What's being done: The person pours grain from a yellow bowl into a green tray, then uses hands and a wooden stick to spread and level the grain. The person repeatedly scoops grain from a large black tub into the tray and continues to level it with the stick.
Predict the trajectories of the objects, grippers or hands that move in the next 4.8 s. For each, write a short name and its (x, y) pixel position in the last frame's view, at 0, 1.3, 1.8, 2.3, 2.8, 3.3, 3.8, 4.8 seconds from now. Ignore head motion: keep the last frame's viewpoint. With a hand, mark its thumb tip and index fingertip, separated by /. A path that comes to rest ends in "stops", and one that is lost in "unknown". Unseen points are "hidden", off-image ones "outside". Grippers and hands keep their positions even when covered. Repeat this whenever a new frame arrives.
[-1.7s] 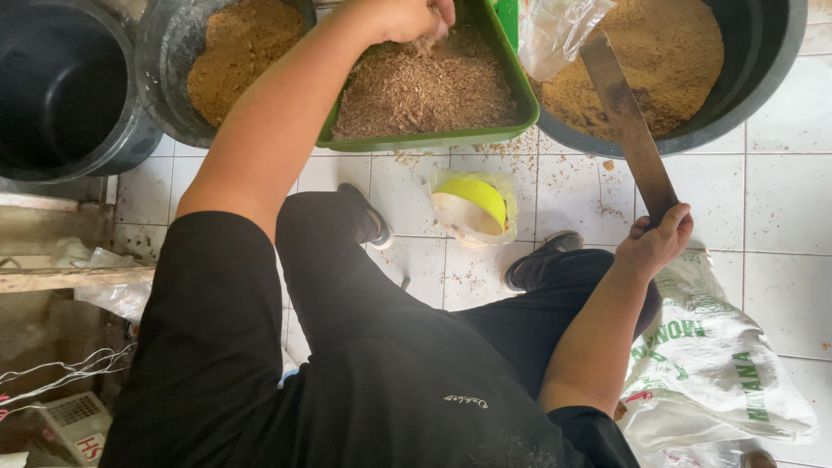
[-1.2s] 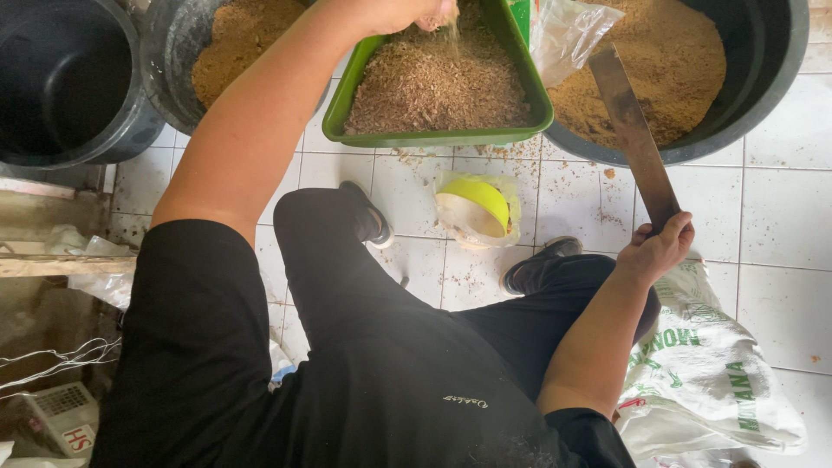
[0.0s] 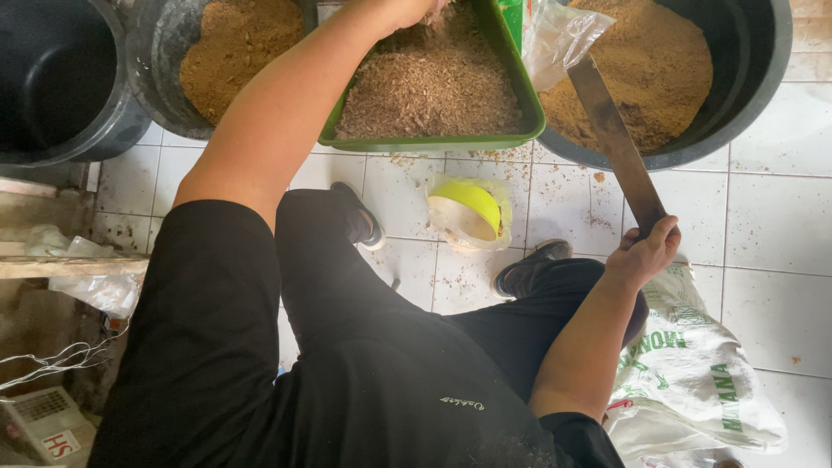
flat wooden stick: (619, 148) (613, 151) (613, 153) (607, 155) (604, 153) (601, 157) (600, 163) (601, 168)
left hand: (430, 23)/(435, 22) (456, 30)/(464, 24) unknown
right hand: (678, 218)/(666, 215) (677, 222)/(663, 220) (676, 222)/(666, 218) (660, 217)/(648, 215) (664, 213)/(649, 211) (663, 206)/(649, 207) (665, 216)/(650, 217) (665, 217)/(648, 220)

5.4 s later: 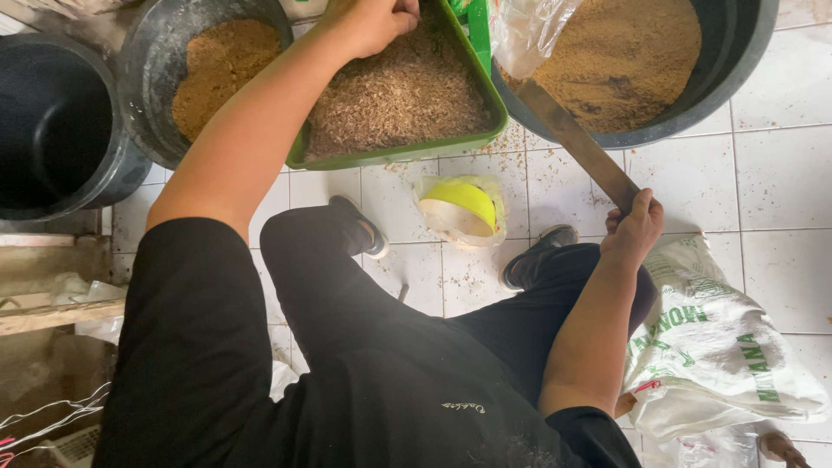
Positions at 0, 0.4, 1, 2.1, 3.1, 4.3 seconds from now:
flat wooden stick: (582, 147) (579, 150) (579, 154) (578, 161) (586, 165) (655, 108)
left hand: (413, 20)/(412, 15) outside/(396, 3) outside (407, 28)/outside (170, 162)/(168, 157) (373, 74)/(342, 26)
right hand: (652, 189)/(638, 194) (650, 188)/(636, 192) (649, 190)/(635, 196) (645, 192)/(630, 200) (642, 199)/(623, 203) (634, 152)/(669, 125)

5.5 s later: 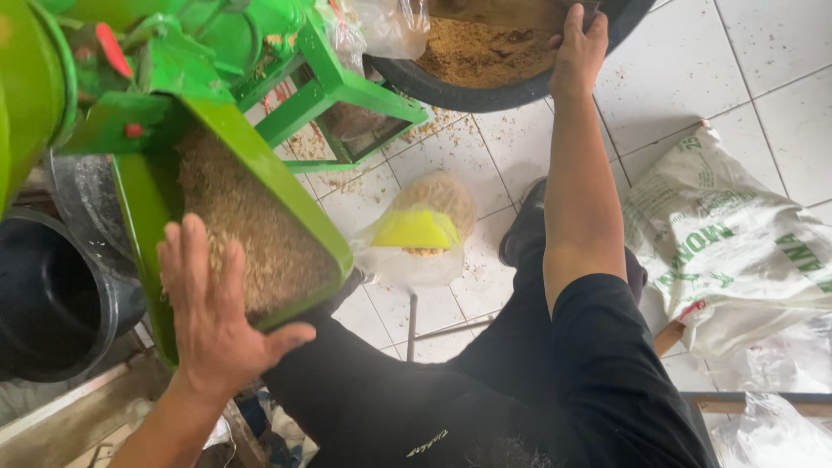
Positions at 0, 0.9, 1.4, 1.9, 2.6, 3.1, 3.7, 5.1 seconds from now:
flat wooden stick: (589, 8) (596, 21) (600, 28) (542, 44) (578, 89) (324, 341) (259, 283) (266, 337)
left hand: (310, 333)/(231, 241) (310, 368)/(239, 297) (332, 349)/(247, 265) (335, 301)/(240, 215) (240, 260)/(243, 210) (212, 249)/(223, 206) (197, 256)/(231, 233) (195, 258)/(230, 246)
right hand: (576, 2)/(571, 11) outside (628, 39)/(622, 46) (561, 91)/(560, 64) (658, 167)/(645, 144) (467, 437)/(453, 433) (332, 330)/(314, 316) (353, 390)/(336, 388)

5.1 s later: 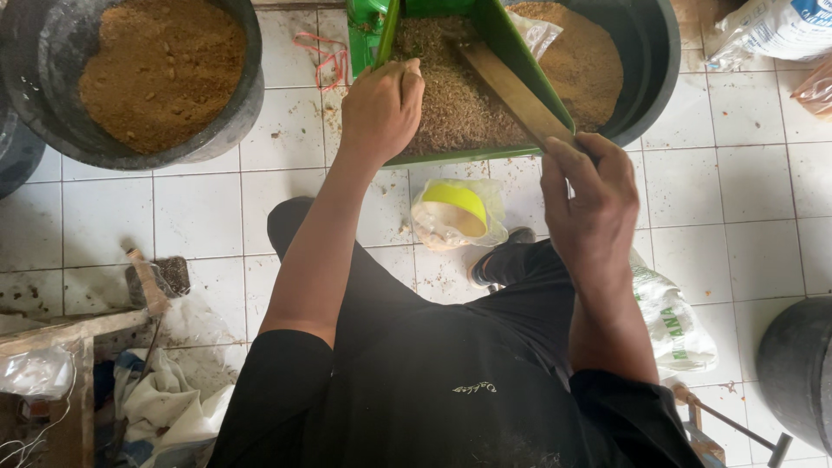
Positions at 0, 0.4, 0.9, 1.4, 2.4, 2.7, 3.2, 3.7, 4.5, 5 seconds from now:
flat wooden stick: (520, 100) (510, 88) (507, 88) (538, 81) (688, 103) (626, 120) (525, 85) (509, 84) (530, 101) (509, 75)
left hand: (412, 69)/(412, 86) (410, 67)/(414, 73) (413, 76)/(415, 68) (411, 71)/(413, 74) (441, 23)/(435, 34) (415, 19)/(414, 31) (426, 63)/(429, 34) (433, 94)/(434, 66) stops
right hand: (549, 161)/(556, 145) (530, 140)/(536, 119) (519, 148)/(523, 128) (598, 155)/(608, 149) (790, 223)/(765, 219) (747, 216)/(748, 209) (541, 141)/(552, 131) (530, 145)/(540, 138) (566, 156)/(575, 155) (534, 131)/(539, 116)

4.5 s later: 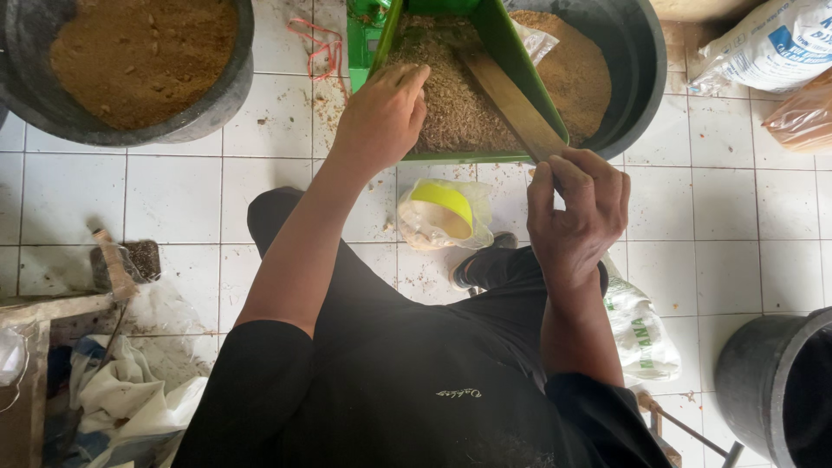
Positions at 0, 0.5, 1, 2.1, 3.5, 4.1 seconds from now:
flat wooden stick: (514, 107) (495, 80) (514, 110) (522, 114) (498, 89) (495, 92)
right hand: (544, 165)/(553, 164) (514, 138)/(521, 124) (550, 166)/(560, 160) (575, 167)/(583, 176) (522, 151)/(532, 147) (515, 157)/(523, 138)

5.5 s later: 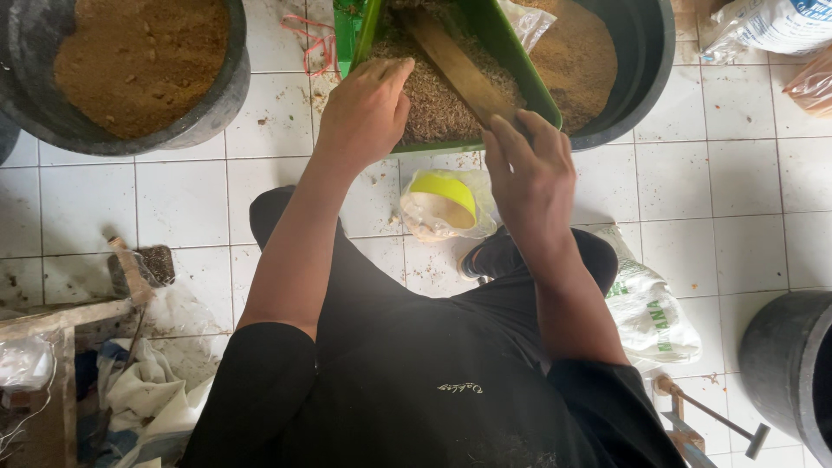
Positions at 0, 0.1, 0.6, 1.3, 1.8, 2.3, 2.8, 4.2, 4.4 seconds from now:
flat wooden stick: (459, 72) (462, 67) (472, 78) (471, 69) (494, 74) (473, 61) (465, 67) (479, 67) (490, 80)
right hand: (489, 133)/(497, 112) (486, 132)/(496, 112) (503, 151)/(513, 133) (491, 129)/(501, 109) (511, 134)/(521, 115) (487, 124)/(498, 107) (487, 128)/(499, 112) (492, 126)/(500, 111) (505, 136)/(512, 128)

